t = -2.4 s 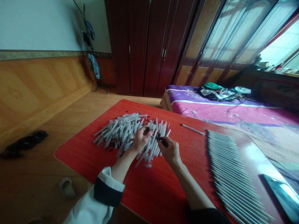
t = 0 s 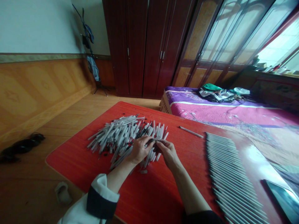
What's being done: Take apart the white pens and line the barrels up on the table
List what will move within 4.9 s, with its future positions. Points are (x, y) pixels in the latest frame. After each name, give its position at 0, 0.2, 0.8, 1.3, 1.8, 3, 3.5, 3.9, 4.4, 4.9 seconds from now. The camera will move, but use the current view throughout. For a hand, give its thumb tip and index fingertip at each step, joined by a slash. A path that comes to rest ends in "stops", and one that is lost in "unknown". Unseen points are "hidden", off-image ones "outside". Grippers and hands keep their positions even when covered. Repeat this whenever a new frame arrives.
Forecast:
right hand: (157, 141)/(154, 143) (157, 143)/(155, 145) (166, 137)/(165, 135) (164, 138)/(163, 136) (162, 139)/(162, 137) (162, 138)/(160, 138) (163, 138)/(161, 135) (163, 139)/(160, 137) stops

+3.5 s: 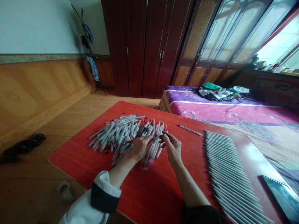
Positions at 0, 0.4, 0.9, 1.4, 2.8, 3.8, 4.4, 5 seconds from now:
white pen with black tip: (156, 138) (155, 139) (154, 140) (154, 140) (141, 134) (140, 129) (151, 137) (154, 137)
left hand: (154, 141)/(156, 140) (154, 141)/(156, 140) (153, 141)/(155, 140) (153, 142)/(155, 140) (146, 132)/(147, 132) (139, 126)/(139, 127) (144, 130)/(143, 131) (146, 131)/(144, 132)
right hand: (163, 136)/(161, 133) (162, 136)/(160, 135) (162, 136)/(160, 135) (162, 137)/(160, 136) (151, 149)/(151, 152) (154, 145)/(154, 147) (154, 145)/(152, 144) (155, 143)/(153, 142)

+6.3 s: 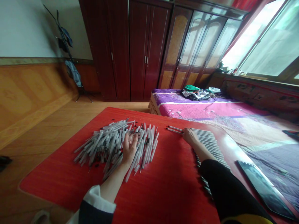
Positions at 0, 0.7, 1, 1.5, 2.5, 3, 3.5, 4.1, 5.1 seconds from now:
left hand: (136, 135)/(135, 132) (134, 133)/(133, 131) (132, 134)/(131, 131) (133, 139)/(134, 140) (132, 142)/(134, 141) (132, 140)/(133, 138) (135, 141)/(136, 140) (150, 150)/(156, 145) (143, 143)/(145, 140)
right hand: (183, 134)/(182, 133) (184, 133)/(180, 129) (174, 132)/(172, 130) (147, 150)/(147, 152) (145, 145)/(143, 146) (141, 136)/(137, 137) (157, 140)/(158, 143) (154, 148)/(156, 154) unknown

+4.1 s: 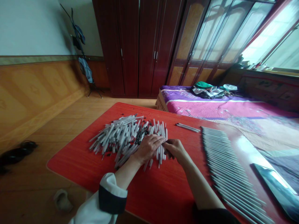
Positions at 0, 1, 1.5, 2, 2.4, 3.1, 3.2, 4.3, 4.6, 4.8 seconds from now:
white pen barrel: (159, 140) (157, 135) (150, 134) (151, 135) (152, 134) (152, 133) (152, 133) (147, 129) stops
thin pen ink refill: hidden hidden (167, 130) (171, 130) (175, 121) (168, 123) (168, 123) hidden hidden hidden
left hand: (160, 145)/(165, 140) (152, 138)/(154, 135) (150, 137)/(153, 132) (150, 138)/(152, 136) (150, 138)/(153, 137) (151, 137)/(153, 135) (151, 137)/(153, 135) (149, 133)/(151, 131) stops

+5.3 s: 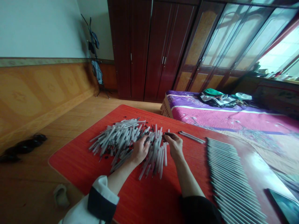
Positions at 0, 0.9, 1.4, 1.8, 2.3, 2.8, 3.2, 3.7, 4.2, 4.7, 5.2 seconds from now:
small black pen tip: (164, 135) (159, 134) stops
right hand: (166, 135)/(165, 133) (160, 137)/(158, 135) (160, 137)/(158, 135) (160, 137)/(157, 136) (160, 137)/(157, 137) (159, 137)/(157, 137) (159, 136)/(157, 136) (160, 136)/(159, 135) (158, 137)/(156, 137) (160, 133)/(158, 136) (158, 135)/(157, 137)

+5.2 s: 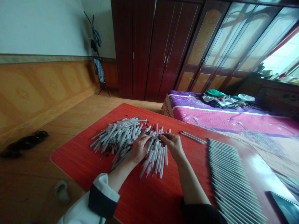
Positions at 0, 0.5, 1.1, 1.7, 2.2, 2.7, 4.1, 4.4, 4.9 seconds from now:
white pen barrel: (153, 137) (153, 137) (153, 137) (153, 138) (145, 133) (130, 128) (141, 136) (147, 142) (151, 143)
left hand: (151, 140)/(153, 136) (151, 140)/(153, 137) (152, 141)/(154, 137) (152, 141)/(154, 138) (145, 136)/(146, 133) (129, 127)/(129, 127) (136, 129)/(136, 129) (146, 135)/(145, 136) (151, 139)/(149, 138)

